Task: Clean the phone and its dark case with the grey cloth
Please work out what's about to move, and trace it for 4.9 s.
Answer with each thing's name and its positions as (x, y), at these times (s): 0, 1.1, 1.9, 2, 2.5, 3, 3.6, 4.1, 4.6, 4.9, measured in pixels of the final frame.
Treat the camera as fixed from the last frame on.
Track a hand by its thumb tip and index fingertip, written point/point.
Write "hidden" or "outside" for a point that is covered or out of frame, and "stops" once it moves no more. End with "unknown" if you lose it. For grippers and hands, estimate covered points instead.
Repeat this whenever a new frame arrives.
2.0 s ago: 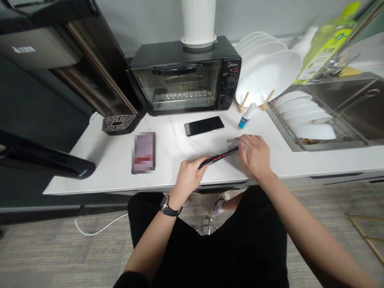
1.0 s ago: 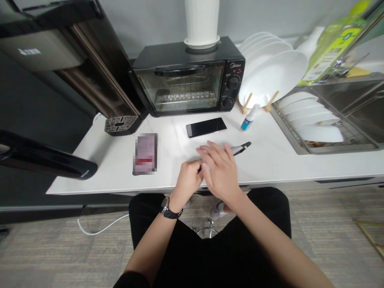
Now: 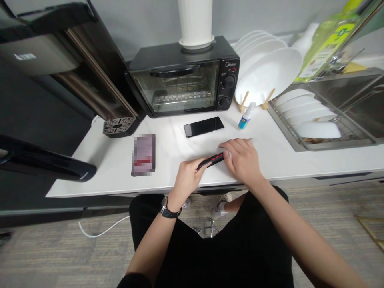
phone in dark case: (221, 157) (222, 158) (223, 157) (221, 158) (222, 156) (220, 158) (216, 158) (213, 155) (214, 153) (215, 152)
grey cloth: (236, 144) (220, 158) (225, 155) (231, 149) (220, 156) (232, 144) (257, 155) (270, 152) (228, 141) (223, 144)
left hand: (208, 163)/(211, 164) (201, 167)/(204, 172) (202, 167)/(205, 173) (206, 165)/(211, 167) (202, 166)/(204, 172) (207, 163)/(211, 161) (203, 158)/(200, 156) (220, 155)/(219, 150) (213, 156)/(215, 158) (220, 155)/(216, 165)
right hand: (221, 153)/(216, 150) (193, 171)/(187, 156) (203, 168)/(196, 155) (219, 158)/(214, 152) (193, 171)/(187, 155) (216, 153)/(207, 148) (270, 139)/(248, 138) (291, 148)/(257, 128) (194, 164)/(186, 152) (224, 136)/(218, 145)

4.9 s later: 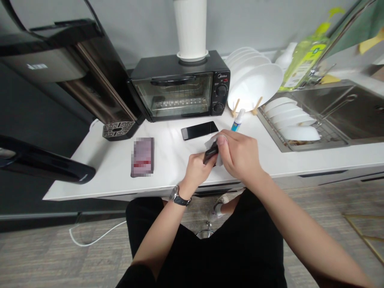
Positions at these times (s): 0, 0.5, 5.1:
left hand: (214, 155)/(211, 164) (210, 156)/(213, 153) (217, 153)/(212, 160)
right hand: (217, 137)/(212, 145) (196, 158)/(190, 150) (221, 129)/(216, 140)

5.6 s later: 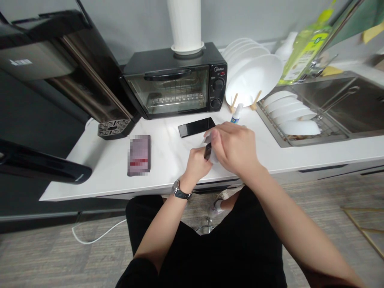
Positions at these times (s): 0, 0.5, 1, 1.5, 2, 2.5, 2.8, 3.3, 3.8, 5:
phone in dark case: (208, 150) (212, 154) (217, 159) (210, 163) stops
grey cloth: (211, 139) (217, 144) (248, 151) (253, 156) (227, 151) (195, 159) (211, 161) (197, 157) (212, 161) (215, 161)
left hand: (214, 152)/(211, 158) (217, 152)/(217, 154) (208, 163)/(210, 154) (195, 166)/(193, 155) (196, 176)/(192, 149) (194, 175)/(189, 149) (195, 176)/(191, 148) (194, 172)/(187, 148) (198, 176)/(189, 144) (199, 176)/(187, 143)
right hand: (213, 130)/(210, 141) (198, 151)/(194, 144) (264, 138)/(248, 133) (258, 143)/(254, 140) (227, 164)/(223, 151) (187, 188)/(183, 166) (216, 183)/(209, 164) (180, 182)/(188, 157) (211, 185)/(206, 166) (217, 184)/(212, 165)

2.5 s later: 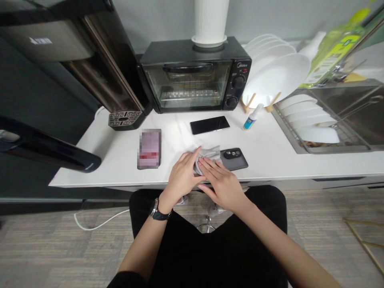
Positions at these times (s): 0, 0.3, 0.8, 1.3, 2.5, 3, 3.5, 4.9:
grey cloth: (208, 158) (225, 161) (210, 156) (225, 162) (228, 162) (210, 156) (222, 165) (232, 165)
right hand: (198, 187)/(195, 164) (228, 184)/(223, 164) (191, 179)/(200, 155) (222, 186)/(219, 166) (229, 185)/(226, 165) (192, 180)/(203, 156) (220, 193)/(216, 172) (229, 184)/(230, 162)

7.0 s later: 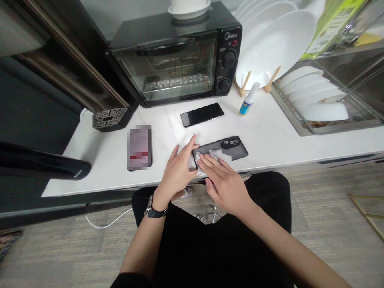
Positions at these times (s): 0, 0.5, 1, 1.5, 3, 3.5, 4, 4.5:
grey cloth: (216, 159) (238, 145) (205, 152) (230, 151) (229, 144) (201, 147) (236, 144) (201, 150)
left hand: (198, 166)/(197, 136) (206, 167)/(200, 136) (197, 163)/(191, 134) (205, 168)/(198, 136) (205, 167)/(200, 137) (197, 162)/(192, 135) (204, 167)/(197, 135) (201, 164)/(194, 136)
right hand: (208, 180)/(197, 162) (228, 159)/(230, 137) (190, 175)/(191, 152) (231, 173)/(218, 153) (216, 158)/(230, 132) (174, 168)/(192, 145) (224, 166)/(232, 139) (191, 172)/(192, 151)

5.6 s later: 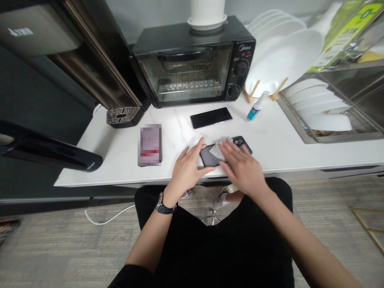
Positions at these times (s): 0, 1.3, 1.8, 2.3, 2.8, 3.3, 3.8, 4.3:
phone in dark case: (226, 152) (229, 150) (227, 145) (227, 150) (230, 143) (234, 126) (233, 120) (233, 120)
grey cloth: (223, 150) (211, 155) (260, 138) (232, 153) (233, 156) (231, 135) (242, 148) (249, 150)
silver phone with black screen: (211, 118) (211, 118) (211, 118) (211, 118) (213, 119) (203, 116) (227, 158) (234, 154)
left hand: (211, 167)/(205, 137) (214, 166)/(209, 139) (209, 153)/(209, 150) (206, 137)/(200, 127) (209, 131)/(204, 114) (195, 131)/(196, 130) (221, 156)/(218, 157) (219, 152)/(217, 145)
right hand: (217, 166)/(213, 149) (218, 169)/(209, 153) (271, 145)/(262, 135) (242, 160)/(228, 156) (242, 159)/(230, 156) (239, 140)/(227, 134) (251, 154)/(240, 146) (261, 159)/(248, 148)

